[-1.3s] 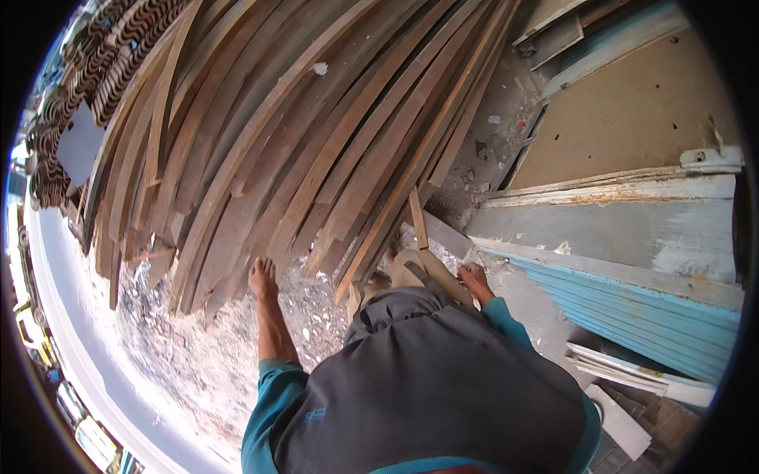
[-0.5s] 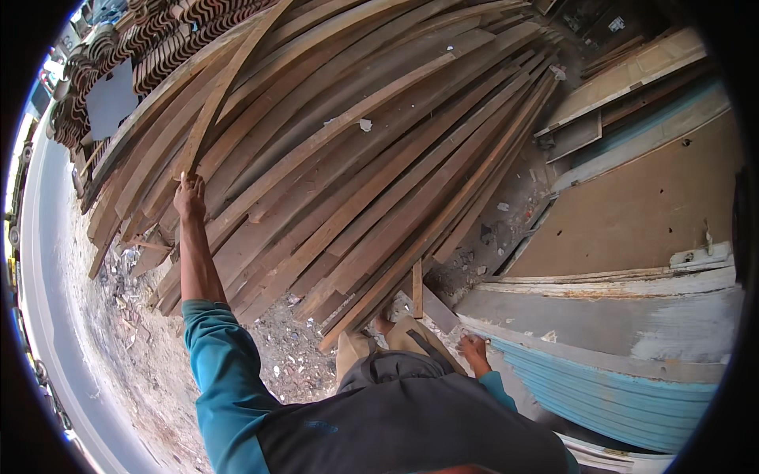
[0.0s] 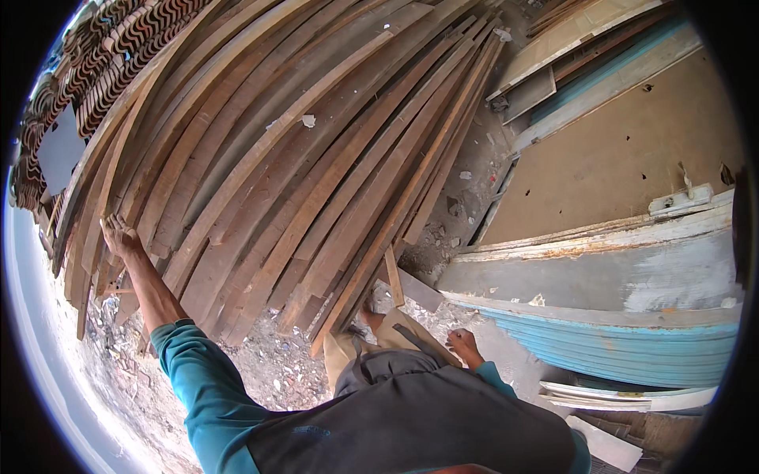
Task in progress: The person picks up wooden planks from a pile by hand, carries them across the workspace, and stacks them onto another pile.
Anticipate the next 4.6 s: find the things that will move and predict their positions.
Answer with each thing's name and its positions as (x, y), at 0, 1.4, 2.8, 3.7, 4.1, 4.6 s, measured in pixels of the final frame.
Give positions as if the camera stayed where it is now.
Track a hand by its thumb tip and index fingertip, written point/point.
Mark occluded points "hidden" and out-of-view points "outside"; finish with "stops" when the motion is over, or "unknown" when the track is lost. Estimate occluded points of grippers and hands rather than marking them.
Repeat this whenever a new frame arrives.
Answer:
wide brown wooden plank: (385, 181) (389, 179) (442, 203) (440, 220) (429, 215) (421, 222)
narrow brown wooden beam: (140, 104) (138, 125) stops
left hand: (103, 223)/(102, 215) (324, 300)/(311, 285) (404, 351)/(378, 327) (437, 264)/(406, 245) (413, 267)/(397, 235) (409, 268)/(397, 232)
right hand: (449, 331)/(449, 335) (461, 333)/(461, 335) (436, 203)/(428, 205) (418, 283)/(399, 280) (403, 283)/(378, 293) (400, 293)/(391, 295)

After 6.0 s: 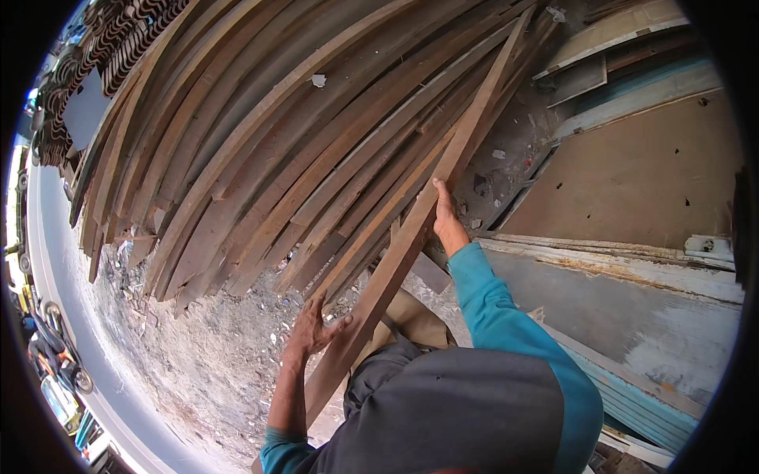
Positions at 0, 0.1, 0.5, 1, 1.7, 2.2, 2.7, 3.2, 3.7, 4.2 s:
wide brown wooden plank: (403, 251) (400, 242) (406, 215) (391, 245) (331, 339) (348, 337) (361, 320) (353, 348) (316, 389) (273, 412)
left hand: (351, 323)/(320, 291) (383, 299)/(350, 265) (383, 288)/(364, 257) (336, 352)/(319, 333) (296, 390)/(280, 376) (335, 358)/(297, 332) (331, 388)/(313, 369) (339, 384)/(323, 369) (298, 434)/(285, 426) (261, 448)/(249, 442)
right hand: (436, 180)/(429, 184) (426, 178)/(424, 184) (441, 180)/(421, 188) (476, 148)/(455, 156) (445, 176)/(426, 172) (423, 230)/(396, 235) (453, 235)/(428, 248) (450, 185)/(445, 188) (406, 259)/(396, 254) (332, 314)/(323, 295)

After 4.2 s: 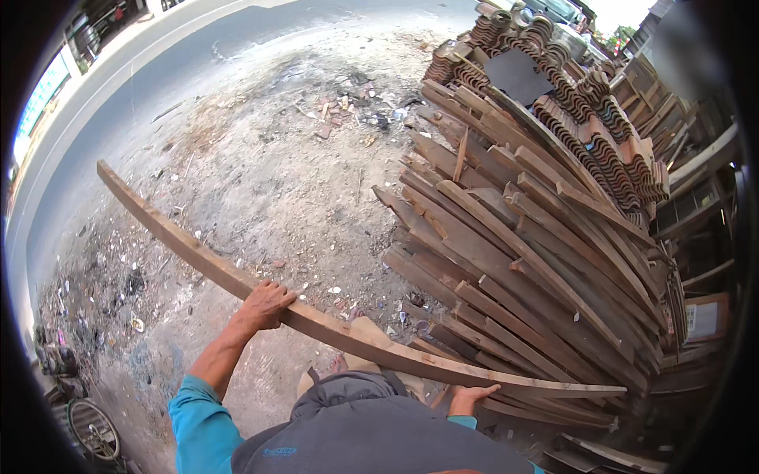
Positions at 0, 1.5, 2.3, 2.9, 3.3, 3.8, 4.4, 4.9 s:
wide brown wooden plank: (356, 341) (371, 19) outside outside outside outside (494, 5) (503, 18)
left hand: (276, 315)/(289, 301) (314, 45)/(321, 35) (350, 11)/(355, 5) outside outside outside outside outside/(437, 1)
right hand: (502, 386)/(488, 370) (461, 4)/(456, 1) outside outside outside outside (516, 4)/(514, 5) (524, 13)/(522, 13)

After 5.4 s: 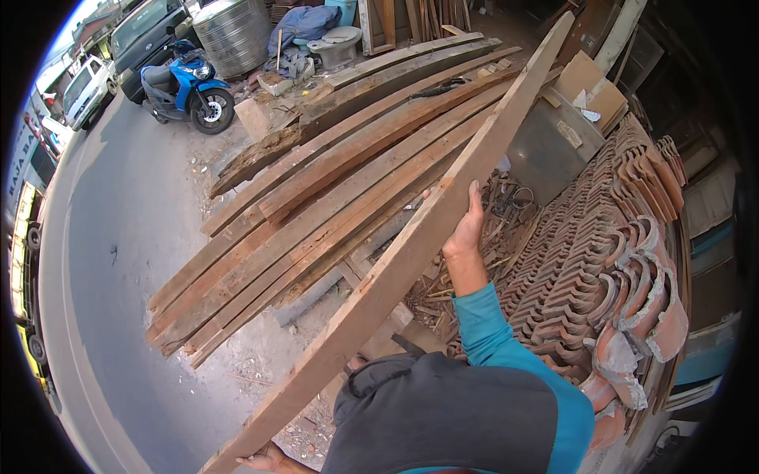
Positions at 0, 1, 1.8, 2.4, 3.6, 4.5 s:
wide brown wooden plank: (397, 270) (410, 176) (390, 142) (346, 121) (305, 147) hidden
left hand: (237, 456)/(237, 433) (225, 377)/(209, 343) (218, 287)/(213, 266) (302, 127)/(300, 129) (368, 320)/(356, 316) outside
right hand: (476, 183)/(449, 179) (472, 104)/(460, 102) (478, 70)/(469, 72) (498, 131)/(491, 135) (429, 187)/(424, 190) (236, 454)/(217, 441)

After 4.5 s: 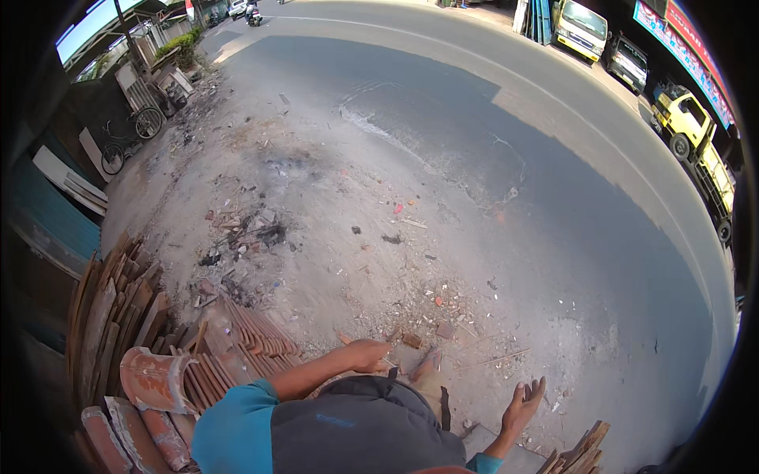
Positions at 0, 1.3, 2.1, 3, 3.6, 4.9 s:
left hand: (387, 368)/(389, 352) (262, 221)/(263, 226) (282, 224)/(289, 223) (202, 192)/(207, 198) (188, 196)/(193, 199) (143, 214)/(147, 212)
right hand: (525, 385)/(544, 379) (339, 83)/(335, 97) (223, 107)/(225, 120) (242, 145)/(249, 144) (167, 148)/(171, 151) (126, 185)/(128, 185)

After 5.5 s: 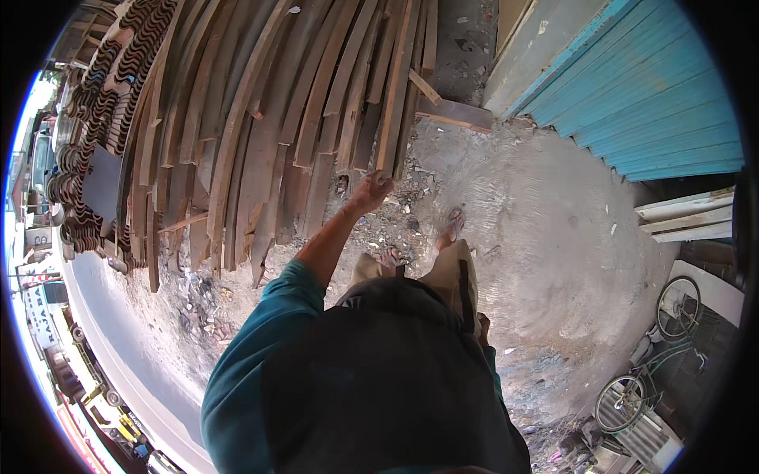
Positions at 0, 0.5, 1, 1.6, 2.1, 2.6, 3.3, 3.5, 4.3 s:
long orange-brown wooden plank: (403, 53) (403, 53) (403, 53) (403, 53) (400, 68) (401, 62) (430, 51) (430, 40) (423, 23)
left hand: (392, 185)/(388, 180) (363, 254)/(363, 262) (379, 187)/(379, 194) (372, 199)/(373, 207) (393, 173)/(374, 173) (392, 168)/(380, 167) (424, 160)/(409, 158) (422, 149)/(402, 143) (421, 55)/(415, 68)
right hand: (474, 310)/(470, 312) (535, 204)/(533, 211) (503, 182)/(506, 188) (492, 137)/(495, 144) (523, 161)/(525, 165) (519, 166)/(523, 170) (427, 91)/(423, 107) (424, 92)/(423, 101) (417, 83)/(407, 99)

